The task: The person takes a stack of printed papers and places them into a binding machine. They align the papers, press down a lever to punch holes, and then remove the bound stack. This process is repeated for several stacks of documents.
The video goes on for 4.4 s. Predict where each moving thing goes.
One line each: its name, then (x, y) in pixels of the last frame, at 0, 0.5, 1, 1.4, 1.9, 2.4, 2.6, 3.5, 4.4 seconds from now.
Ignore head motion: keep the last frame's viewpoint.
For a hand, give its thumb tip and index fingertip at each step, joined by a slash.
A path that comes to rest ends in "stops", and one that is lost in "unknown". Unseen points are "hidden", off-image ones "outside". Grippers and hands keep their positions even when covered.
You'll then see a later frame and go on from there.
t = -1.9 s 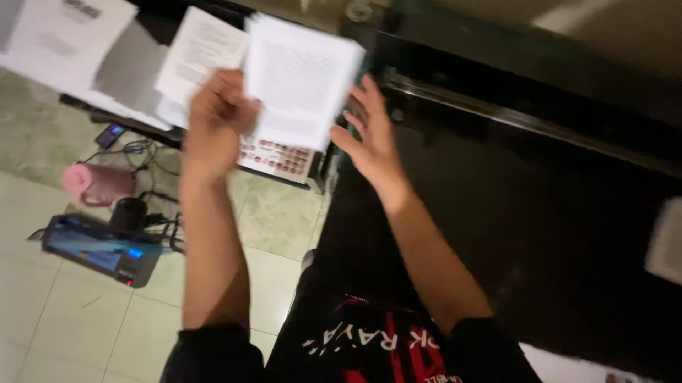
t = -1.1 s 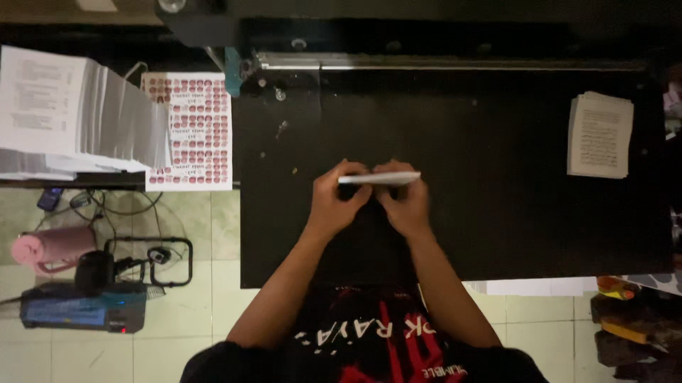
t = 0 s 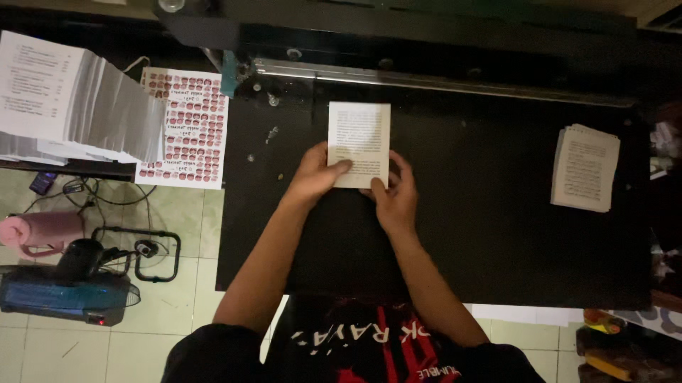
stack of printed pages: (359, 145) (342, 118) (345, 109) (344, 109) (344, 108) (344, 109) (359, 129) (635, 163) (590, 168)
left hand: (351, 166)/(350, 152) (340, 161)/(317, 137) (328, 140)/(326, 132) (328, 142)/(327, 124) (327, 142)/(327, 125) (336, 145)/(315, 117) (341, 147)/(318, 133) (468, 172)/(459, 164) (297, 151)/(300, 153)
right hand: (375, 180)/(394, 152) (356, 149)/(369, 127) (353, 130)/(370, 105) (354, 129)/(371, 105) (354, 130)/(370, 104) (359, 134)/(374, 109) (378, 160)/(398, 132) (633, 210)/(648, 197) (401, 176)/(396, 171)

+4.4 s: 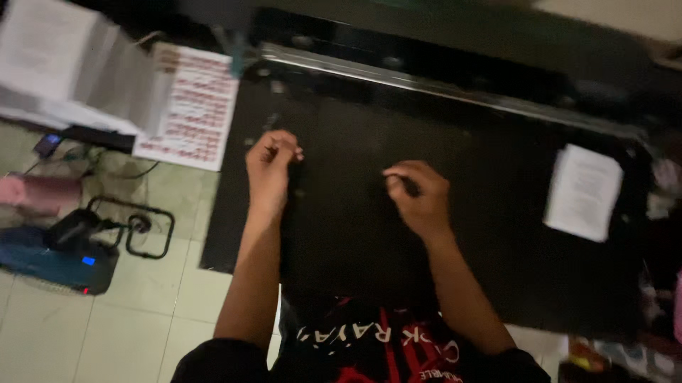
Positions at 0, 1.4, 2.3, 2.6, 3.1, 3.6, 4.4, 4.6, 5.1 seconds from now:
stack of printed pages: (43, 45) (69, 45) (311, 131) (373, 176) (362, 153) (359, 128) (350, 104) stops
left hand: (292, 140)/(295, 143) (14, 54)/(14, 46) (261, 154)/(258, 119) (354, 183)/(352, 171) (349, 172)/(346, 150) (346, 147)/(319, 118) (340, 136)/(338, 95) stops
right hand: (392, 178)/(388, 173) (56, 127)/(64, 76) (307, 161)/(313, 141) (371, 194)/(374, 185) (377, 184)/(394, 164) (373, 157)/(389, 138) (362, 124)/(378, 104) stops

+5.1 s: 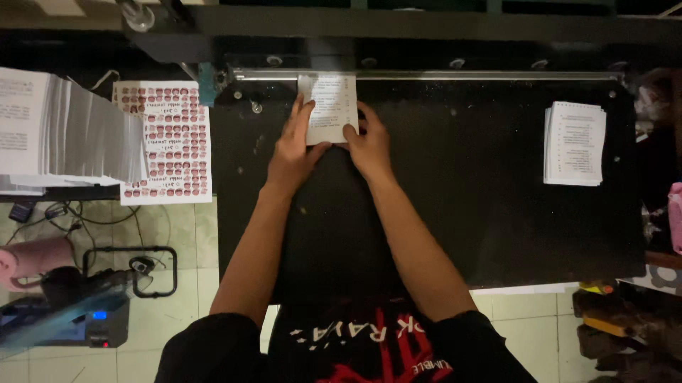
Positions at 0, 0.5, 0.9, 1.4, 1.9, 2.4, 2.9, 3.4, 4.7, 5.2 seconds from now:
stack of printed pages: (328, 107) (331, 110) (418, 145) (598, 147) (559, 139) (577, 144) stops
stack of printed pages: (21, 121) (21, 121) (21, 121) (21, 121) (21, 121) (21, 121) (21, 121) (25, 115) (1, 108) outside
left hand: (327, 144)/(313, 102) (335, 149)/(289, 108) (430, 167)/(426, 151) (532, 180)/(523, 173) (460, 173)/(455, 170) (263, 197)/(266, 196) outside outside outside outside
right hand: (345, 125)/(357, 102) (353, 138)/(363, 113) (453, 192)/(471, 165) (636, 203)/(642, 198) (580, 189)/(585, 172) (358, 191)/(351, 186) (69, 226)/(41, 179) (42, 213)/(39, 160) (42, 202)/(25, 155) outside/(278, 347)

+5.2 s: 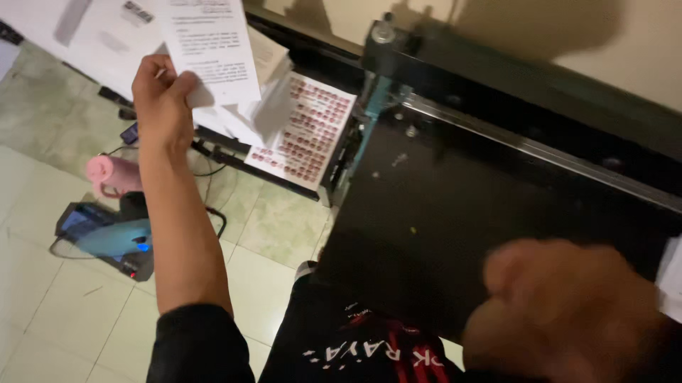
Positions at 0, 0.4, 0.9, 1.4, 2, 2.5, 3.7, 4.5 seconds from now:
stack of printed pages: (211, 48) (477, 176) (528, 269) (520, 252) (510, 220) (488, 180) (473, 155) (476, 154)
left hand: (191, 77)/(170, 79) (444, 192)/(451, 184) (533, 272)/(536, 261) (510, 256)/(507, 247) (497, 242)/(504, 225) (470, 190)/(443, 164) (461, 197)/(447, 151) (464, 199)/(445, 149)
right hand: (573, 292)/(645, 280) (495, 229)/(549, 180) (522, 270)/(527, 262) (523, 260)/(528, 254) (525, 260)/(554, 238) (489, 211)/(508, 193) (477, 182)/(498, 163) (480, 181)/(501, 161)

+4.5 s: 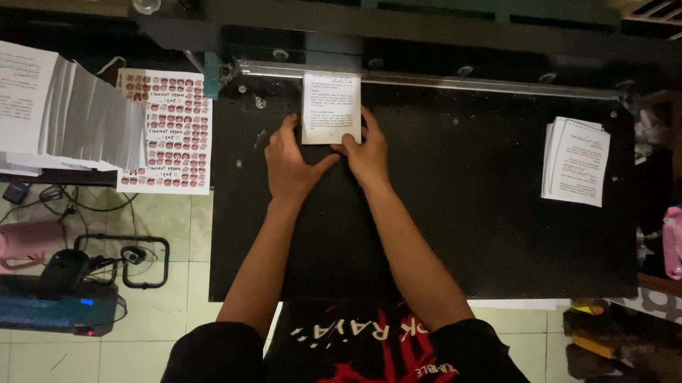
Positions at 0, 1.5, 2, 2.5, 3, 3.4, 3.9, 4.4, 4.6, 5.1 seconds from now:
stack of printed pages: (331, 107) (537, 169) (568, 151) (570, 165) stops
left hand: (334, 160)/(292, 115) (515, 182)/(507, 173) (446, 199)/(442, 190) (343, 213)/(341, 206) (7, 207)/outside outside outside outside outside outside
right hand: (344, 136)/(360, 106) (567, 212)/(576, 200) (565, 201)/(567, 177) (478, 199)/(471, 197) (182, 213)/(167, 201) (88, 206)/(58, 157) (52, 194)/(28, 141) (62, 196)/(31, 138) (66, 194)/(34, 141) (75, 192)/(76, 144)

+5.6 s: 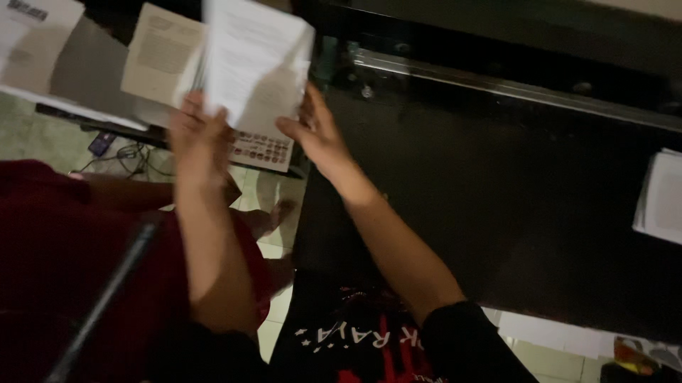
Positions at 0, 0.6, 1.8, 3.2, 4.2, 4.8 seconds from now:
stack of printed pages: (256, 66) (484, 199) (486, 204) (475, 160) (449, 106) (450, 107)
left hand: (230, 104)/(205, 88) (467, 207)/(467, 185) (473, 204)/(465, 197) (460, 183)/(450, 164) (426, 147)/(408, 115) (436, 144)/(413, 104)
right hand: (271, 120)/(295, 82) (461, 211)/(480, 189) (477, 211)/(482, 201) (478, 199)/(500, 170) (441, 135)/(462, 113) (445, 135)/(464, 114)

